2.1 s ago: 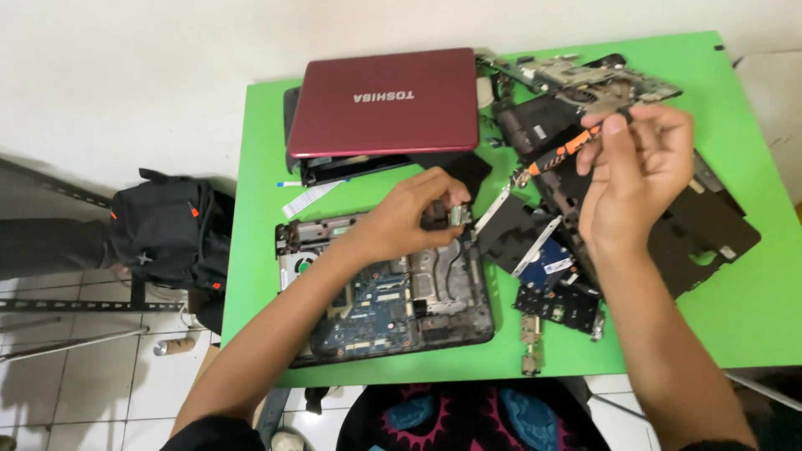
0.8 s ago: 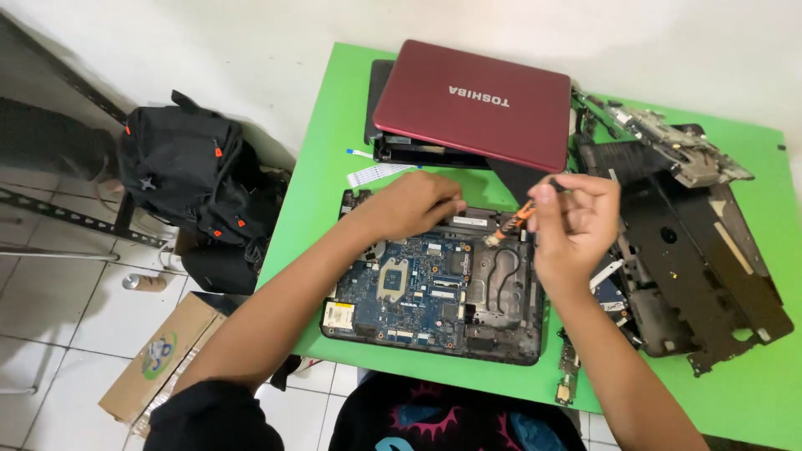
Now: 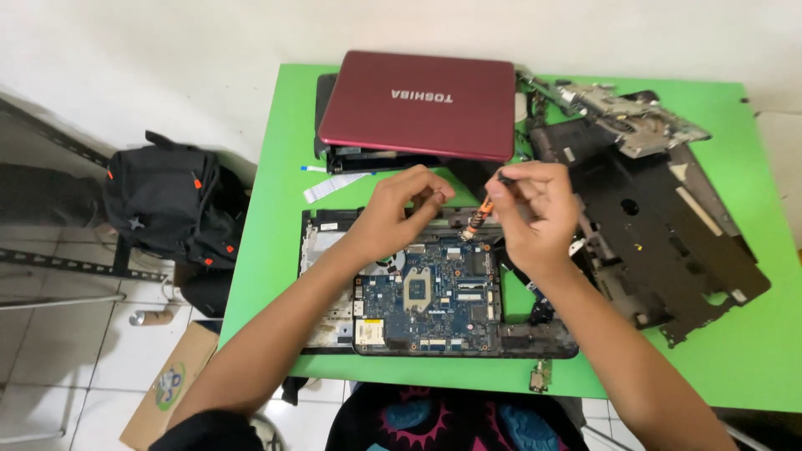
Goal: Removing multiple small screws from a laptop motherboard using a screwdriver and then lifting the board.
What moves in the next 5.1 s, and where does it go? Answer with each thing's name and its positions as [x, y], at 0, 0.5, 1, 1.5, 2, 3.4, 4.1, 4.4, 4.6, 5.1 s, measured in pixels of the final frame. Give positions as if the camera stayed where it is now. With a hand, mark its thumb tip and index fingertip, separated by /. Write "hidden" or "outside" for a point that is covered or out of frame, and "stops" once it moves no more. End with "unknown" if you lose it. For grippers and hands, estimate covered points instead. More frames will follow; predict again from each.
orange and black screwdriver: [486, 207] [491, 217] [487, 219] [485, 220] [468, 215] [470, 207] [475, 207] [464, 211] [474, 213] [472, 215]
left hand: [440, 197]/[452, 198] [458, 227]/[465, 225] [459, 227]/[475, 223] [465, 232]/[476, 226] [464, 238]/[478, 226] [472, 222]/[471, 218] [477, 228]/[476, 213] [482, 229]/[449, 215] [468, 227]/[482, 216] [466, 224]/[483, 219]
right hand: [495, 184]/[510, 173] [508, 199]/[525, 191] [501, 199]/[517, 192] [494, 202]/[511, 194] [458, 215]/[471, 207] [464, 216]/[480, 207] [469, 209]/[488, 203] [468, 214]/[471, 212] [469, 209]/[491, 208] [467, 217]/[482, 210]

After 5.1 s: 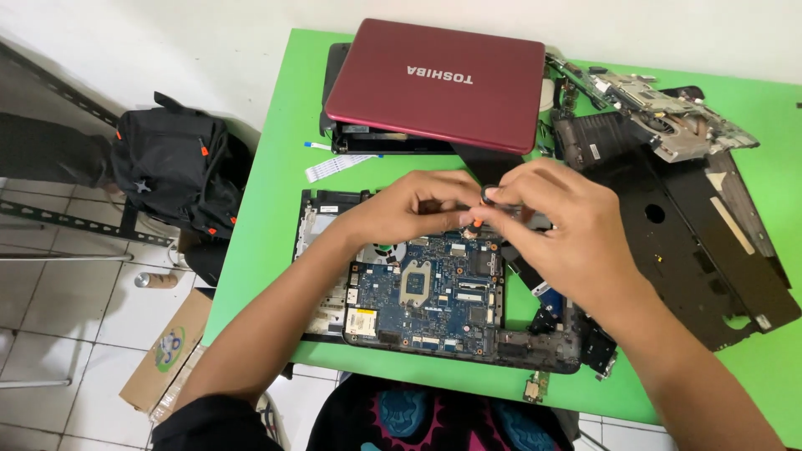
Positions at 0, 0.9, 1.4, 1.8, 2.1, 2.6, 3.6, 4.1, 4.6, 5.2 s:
orange and black screwdriver: [481, 213] [481, 207] [480, 212] [480, 204] [485, 196] [554, 156] [688, 127] [652, 131] [646, 133] [511, 182]
left hand: [473, 221]/[493, 217] [484, 229]/[475, 218] [478, 237]/[472, 218] [476, 234]/[487, 229] [483, 224]/[483, 205] [482, 215]/[486, 213] [574, 167]/[571, 163] [566, 182]/[592, 168] [559, 185]/[580, 176] [454, 194]/[464, 185]
right hand: [476, 215]/[493, 208] [472, 202]/[496, 197] [475, 210]/[491, 202] [473, 215]/[479, 194] [490, 197]/[502, 174] [579, 131]/[619, 119] [743, 83]/outside [700, 87]/[757, 79] [693, 90]/[744, 84] [523, 159]/[544, 137]

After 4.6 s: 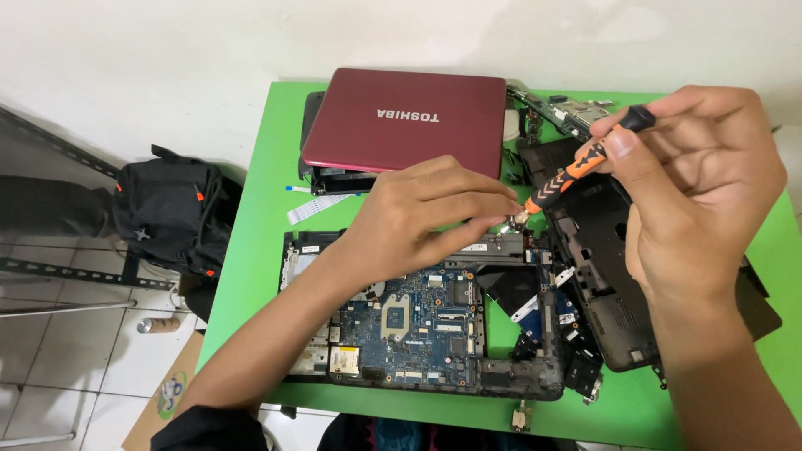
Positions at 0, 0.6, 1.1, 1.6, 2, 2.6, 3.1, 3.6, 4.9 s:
orange and black screwdriver: [579, 167] [465, 217] [412, 242] stops
left hand: [498, 222]/[517, 212] [415, 231]/[427, 221] [413, 267]/[419, 255] [415, 267]/[421, 254] [415, 267]/[422, 253] [417, 266]/[429, 254] [425, 274]/[419, 251] [421, 267]/[417, 247] [423, 267]/[422, 252]
right hand: [614, 126]/[655, 119] [474, 195]/[489, 174] [417, 231]/[423, 213] [417, 231]/[423, 218] [412, 235]/[416, 222] [414, 239]/[424, 235] [407, 241]/[417, 236] [403, 248]/[405, 231] [403, 248]/[412, 235]

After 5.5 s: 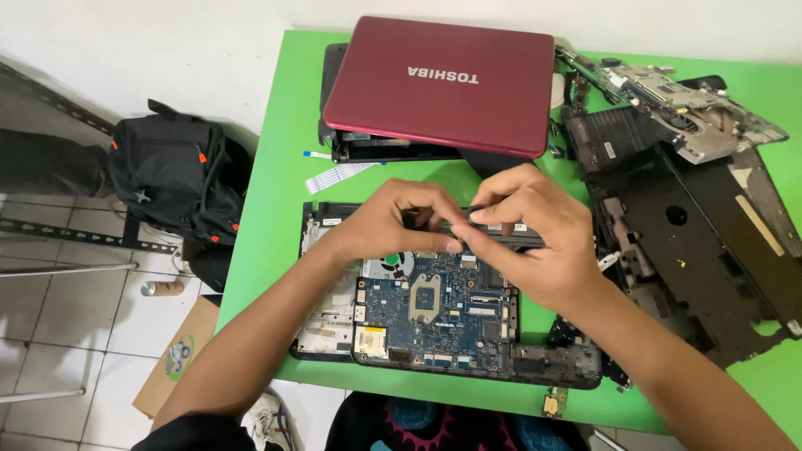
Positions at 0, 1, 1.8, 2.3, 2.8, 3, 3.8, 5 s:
orange and black screwdriver: [465, 223] [452, 226] [455, 227] [462, 214] [461, 214] [461, 217] [502, 191] [509, 168]
left hand: [461, 250]/[467, 232] [453, 238]/[456, 238] [457, 248]/[463, 233] [458, 248]/[473, 222] [460, 245]/[471, 227] [459, 243]/[466, 223] [458, 235]/[472, 211] [448, 197]/[450, 186]
right hand: [462, 224]/[474, 219] [464, 219]/[449, 205] [453, 236]/[458, 222] [462, 218]/[466, 201] [460, 221]/[462, 202] [469, 214]/[464, 195] [528, 182]/[546, 161] [544, 156]/[565, 141]

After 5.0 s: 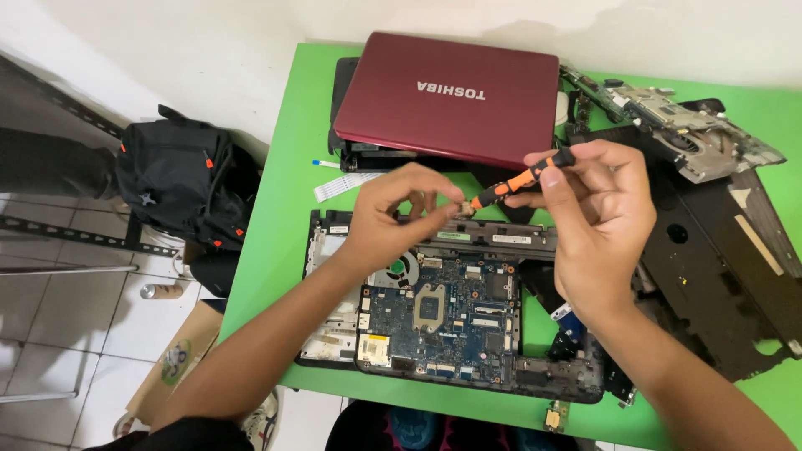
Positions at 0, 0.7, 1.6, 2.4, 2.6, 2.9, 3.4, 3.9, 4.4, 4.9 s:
orange and black screwdriver: [516, 183] [536, 220] [572, 226] [542, 286] [546, 271] [556, 255] [593, 260] [596, 224] [590, 243] [605, 240]
blue laptop motherboard with fan: [439, 314] [439, 314] [439, 314] [439, 314] [439, 314] [440, 314] [468, 285] [467, 283] [466, 283] [469, 289]
black laptop bottom chassis: [476, 307] [476, 307] [476, 307] [476, 307] [476, 307] [476, 302] [501, 266] stops
left hand: [456, 208]/[458, 199] [469, 257]/[462, 248] [442, 232]/[475, 241] [464, 257]/[475, 270] [461, 256]/[479, 267] [468, 241]/[475, 212] [480, 209]/[480, 185] [459, 222]/[477, 229] [454, 223]/[473, 234] [517, 260]/[535, 246]
right hand: [551, 172]/[572, 158] [543, 182]/[572, 171] [608, 173]/[629, 164] [551, 259]/[570, 249] [558, 240]/[574, 231] [577, 224]/[595, 213] [617, 227]/[634, 217] [610, 211]/[646, 190] [600, 215]/[628, 200] [611, 199]/[604, 185]

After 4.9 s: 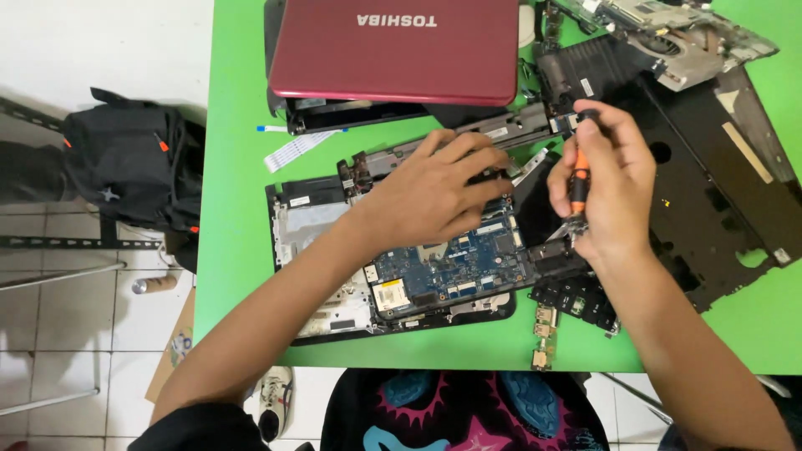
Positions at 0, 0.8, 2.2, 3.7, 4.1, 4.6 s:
orange and black screwdriver: [580, 173] [561, 185] [540, 191] [543, 204] [539, 200] [530, 202]
blue laptop motherboard with fan: [442, 244] [437, 237] [335, 234] [426, 253] stops
black laptop bottom chassis: [470, 213] [464, 208] [464, 216] [460, 226] stops
left hand: [488, 207]/[506, 190] [530, 245]/[529, 229] [277, 160]/[312, 197] [328, 194]/[335, 190] [340, 200]/[345, 203] [340, 199]/[340, 196]
right hand: [584, 125]/[576, 111] [568, 132]/[565, 116] [540, 149]/[535, 132] [511, 179]/[526, 179] [497, 201]/[506, 196] [489, 212]/[498, 183]

